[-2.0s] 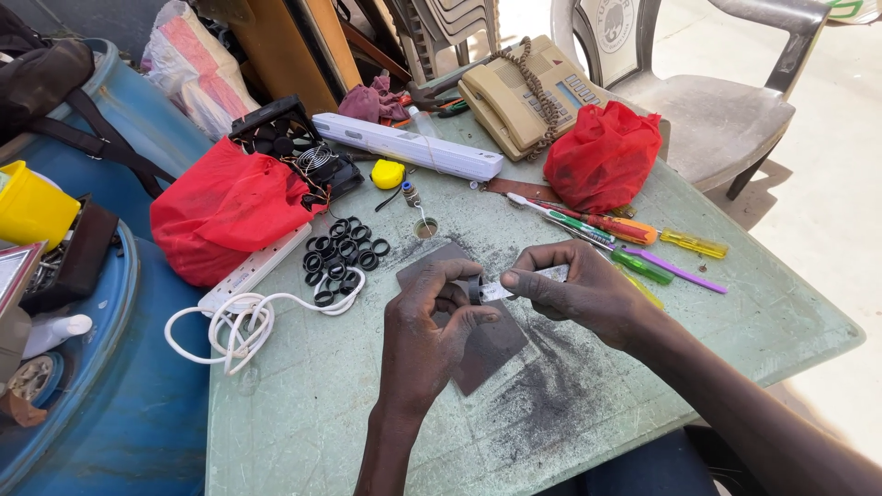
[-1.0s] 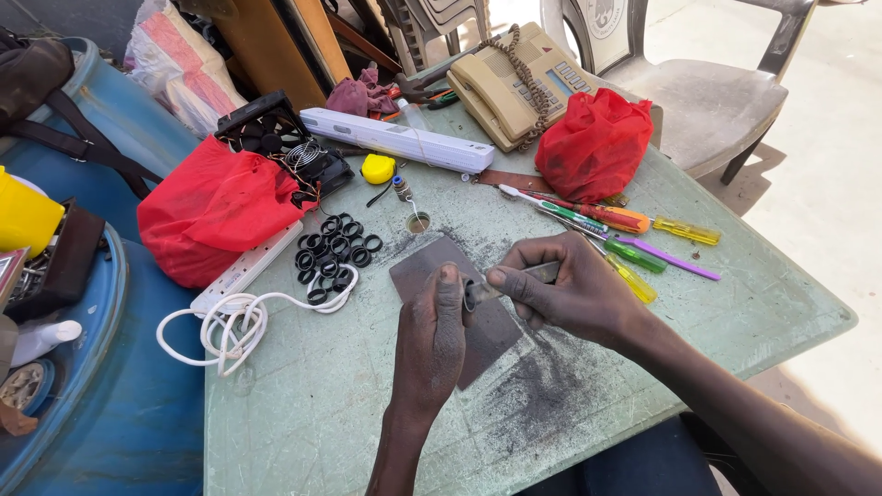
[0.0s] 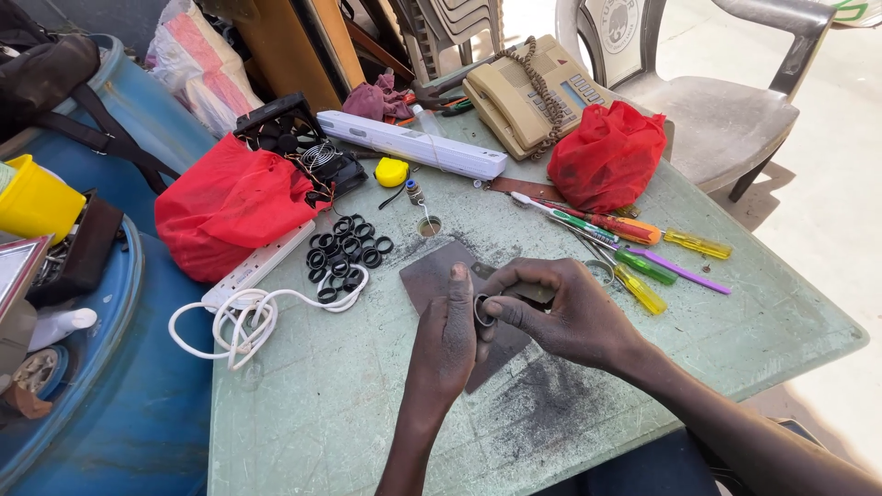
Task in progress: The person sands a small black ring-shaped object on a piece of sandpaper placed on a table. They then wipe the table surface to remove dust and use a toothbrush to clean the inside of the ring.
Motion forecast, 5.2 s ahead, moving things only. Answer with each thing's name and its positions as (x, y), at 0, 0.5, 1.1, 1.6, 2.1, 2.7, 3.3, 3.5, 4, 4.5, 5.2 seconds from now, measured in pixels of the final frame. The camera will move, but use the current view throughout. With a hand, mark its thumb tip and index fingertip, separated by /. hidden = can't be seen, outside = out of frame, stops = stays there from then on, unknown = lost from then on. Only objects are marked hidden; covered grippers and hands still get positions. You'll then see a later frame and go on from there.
small black ring: (485, 310) (491, 290) (469, 281) (454, 278) (466, 279) (483, 290) (487, 295) (489, 301) (469, 299) (495, 282) (477, 281)
flat metal blade: (529, 292) (543, 280) (516, 277) (505, 265) (500, 275) (503, 296) (523, 291) (506, 304) (509, 266) (514, 268) (500, 267)
left hand: (458, 266)/(490, 339) (505, 292)/(505, 279) (474, 291)/(466, 261) (449, 276)/(465, 260) (463, 280)/(472, 260) (491, 294)/(490, 263) (476, 282)/(495, 291) (484, 277)/(502, 285) (435, 268)/(489, 308) (483, 285)/(501, 266) (480, 293)/(481, 257)
right hand: (481, 306)/(477, 302) (501, 288)/(507, 304) (522, 273)/(514, 283) (504, 270)/(507, 274) (503, 274)/(525, 286) (499, 291)/(503, 316) (501, 294)/(510, 314) (506, 299)/(512, 325) (515, 263)/(517, 278) (489, 302)/(485, 274) (505, 267)/(516, 288)

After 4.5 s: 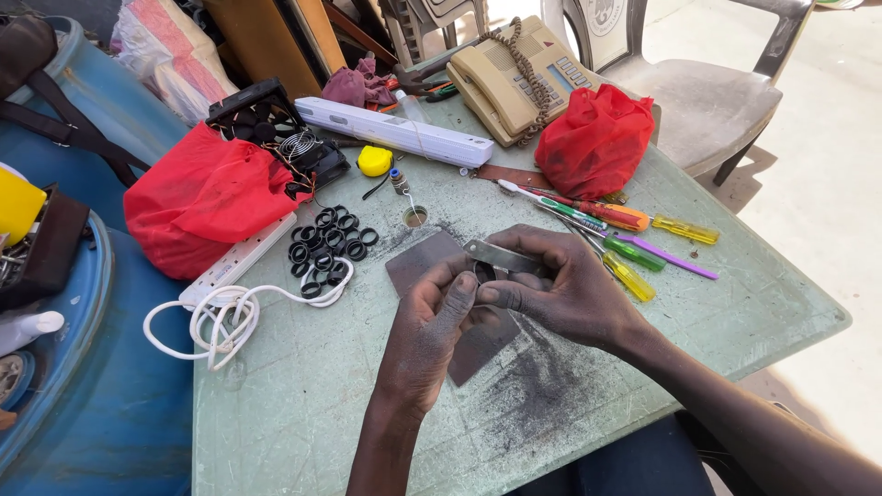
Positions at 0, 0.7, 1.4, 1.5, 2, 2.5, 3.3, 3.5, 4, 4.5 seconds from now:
small black ring: (484, 273) (465, 272) (466, 264) (459, 260) (474, 271) (460, 287) (466, 273) (470, 271) (438, 258) (300, 298)
flat metal blade: (503, 258) (486, 258) (493, 250) (496, 250) (494, 276) (513, 230) (479, 268) (489, 261) (501, 255) (530, 289)
left hand: (471, 276)/(490, 256) (468, 284)/(469, 247) (466, 275)/(467, 240) (455, 269)/(456, 237) (467, 272)/(486, 258) (425, 262)/(482, 307) (442, 263)/(472, 269) (474, 273)/(469, 258) (446, 262)/(434, 246) (311, 305)/(293, 287)
right hand: (478, 294)/(474, 264) (493, 257)/(506, 278) (497, 247)/(518, 278) (502, 246)/(525, 279) (493, 269)/(532, 293) (526, 220)/(517, 251) (488, 275)/(485, 301) (492, 265)/(515, 299) (509, 262)/(518, 284) (533, 302)/(545, 304)

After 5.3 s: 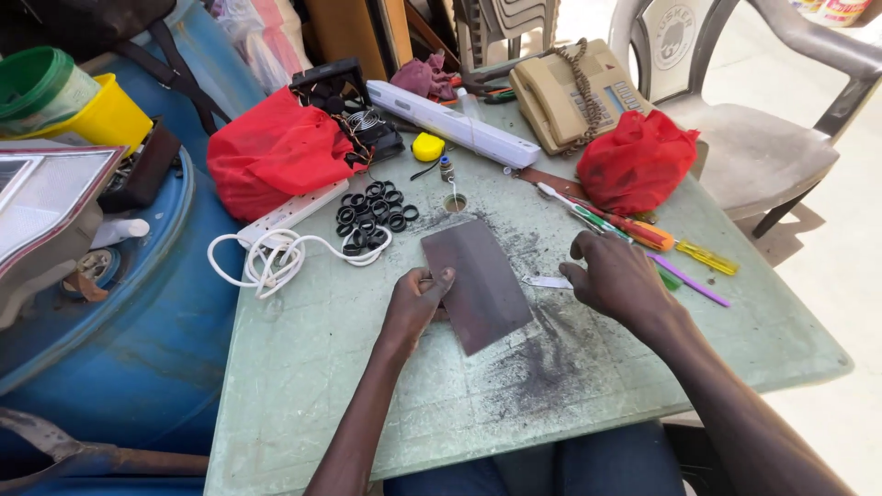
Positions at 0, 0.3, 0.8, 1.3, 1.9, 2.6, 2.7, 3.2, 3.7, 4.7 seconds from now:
dark sandpaper sheet: (477, 285) (489, 238) (488, 206) (478, 225) (301, 367) (329, 406) (335, 405) (330, 405) (329, 400) (316, 408)
left hand: (452, 269)/(444, 273) (471, 210)/(461, 192) (467, 200)/(479, 180) (462, 215)/(472, 195) (253, 364)/(258, 317) (288, 415)/(284, 386) (292, 412)/(287, 388) (290, 412)/(278, 388) (289, 410)/(279, 387) (275, 408)/(236, 402)
right hand: (566, 267)/(573, 256) (637, 220)/(638, 212) (677, 209)/(668, 200) (656, 217)/(653, 207) (560, 290)/(567, 290) (488, 313)/(479, 267) (474, 363)/(463, 307) (407, 406)/(404, 344) (474, 297)/(494, 249) (604, 265)/(576, 244)

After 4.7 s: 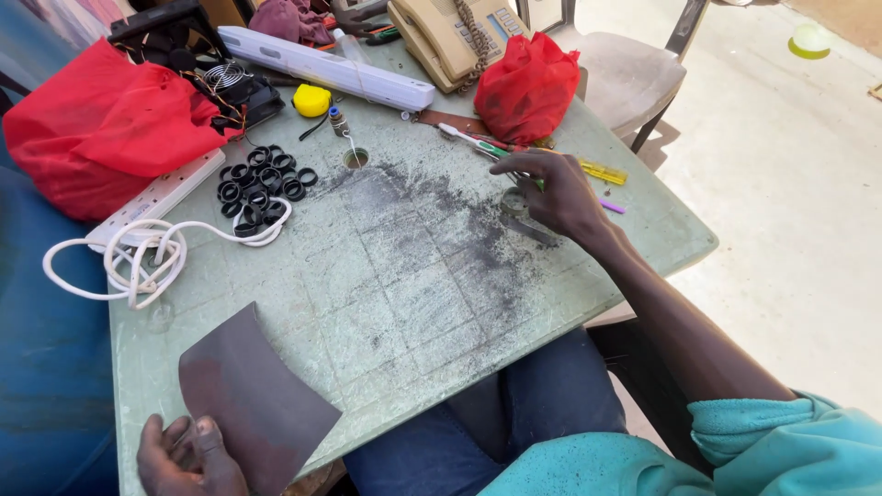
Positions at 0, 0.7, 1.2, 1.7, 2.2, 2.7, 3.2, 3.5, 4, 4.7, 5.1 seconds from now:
flat metal blade: (531, 231) (511, 227) (467, 218) (371, 149) (398, 197) (364, 207) (335, 173) (387, 235) (384, 254) (346, 292) (407, 282)
left hand: (203, 415)/(151, 422) (398, 390)/(377, 351) (449, 355)/(430, 316) (444, 352)/(421, 312) (453, 352)/(429, 315) (439, 344)/(418, 315) (443, 352)/(423, 317) (415, 340)/(398, 306) (396, 339)/(388, 307) (299, 343)/(283, 317) (314, 332)/(300, 305)
right hand: (522, 187)/(493, 170) (526, 232)/(514, 223) (483, 219)/(490, 224) (389, 146)/(380, 146) (412, 185)/(406, 195) (378, 202)/(373, 205) (348, 164)/(343, 169) (389, 215)/(395, 232) (387, 245)/(389, 261) (358, 271)/(348, 286) (416, 266)/(416, 276)

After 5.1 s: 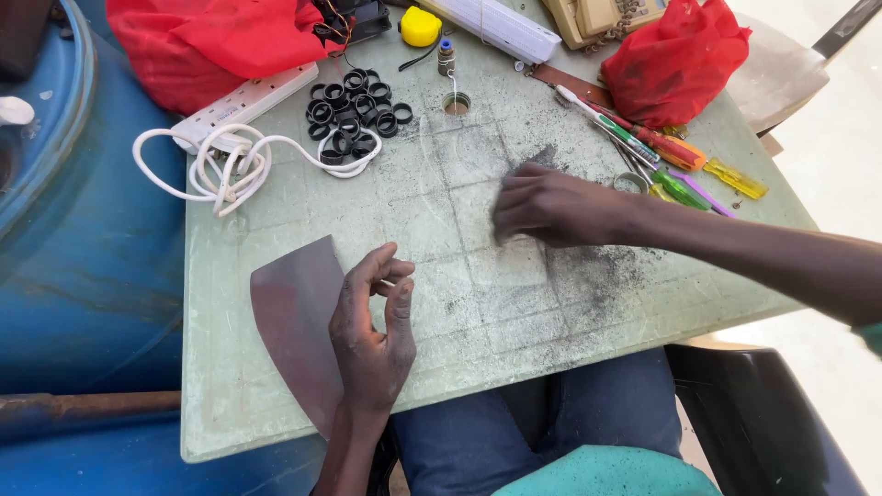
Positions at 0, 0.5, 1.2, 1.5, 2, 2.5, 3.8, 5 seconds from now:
flat metal blade: (499, 251) (544, 313) (514, 261) (498, 257) (542, 191) (482, 192) (457, 347) (554, 289)
left hand: (403, 285)/(391, 251) (387, 290)/(376, 256) (437, 299)/(431, 264) (427, 297)/(423, 265) (431, 300)/(428, 264) (429, 296)/(424, 261) (405, 305)/(399, 274) (427, 296)/(422, 267)
right hand: (507, 235)/(504, 245) (560, 302)/(537, 304) (518, 268)/(508, 256) (508, 244)/(501, 243) (559, 186)/(551, 174) (495, 192)/(478, 202) (467, 335)/(463, 343) (556, 277)/(547, 276)

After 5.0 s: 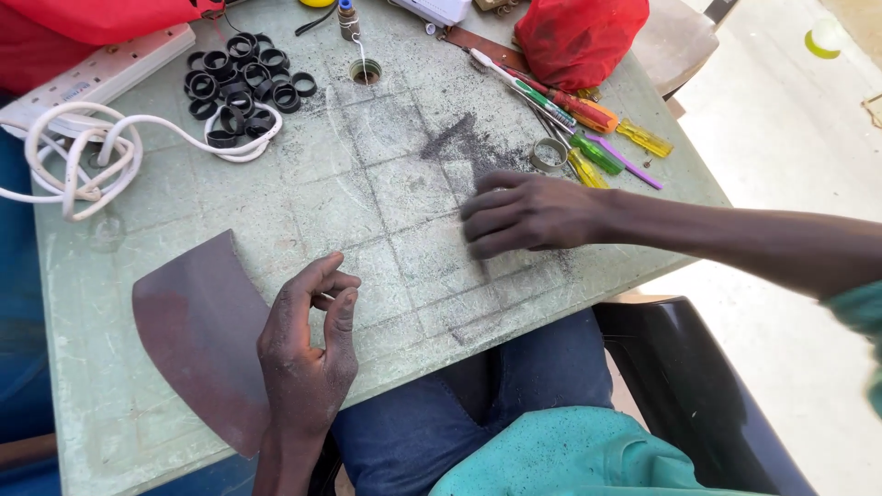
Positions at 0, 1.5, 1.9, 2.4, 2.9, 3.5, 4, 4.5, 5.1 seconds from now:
flat metal blade: (484, 267) (482, 153) (432, 166) (450, 169) (511, 243) (475, 137) (547, 214) (516, 221) (529, 173)
left hand: (346, 293)/(337, 260) (329, 295)/(319, 260) (321, 298)/(313, 264) (349, 300)/(341, 264) (342, 303)/(339, 266) (341, 309)/(335, 272) (347, 311)/(343, 276) (350, 308)/(346, 276) (354, 309)/(350, 276)
right hand: (485, 255)/(477, 255) (493, 136)/(485, 147) (434, 145)/(435, 160) (455, 143)/(455, 160) (522, 222)/(516, 234) (506, 127)/(488, 132) (552, 190)/(547, 212) (531, 194)/(523, 212) (556, 172)/(539, 167)

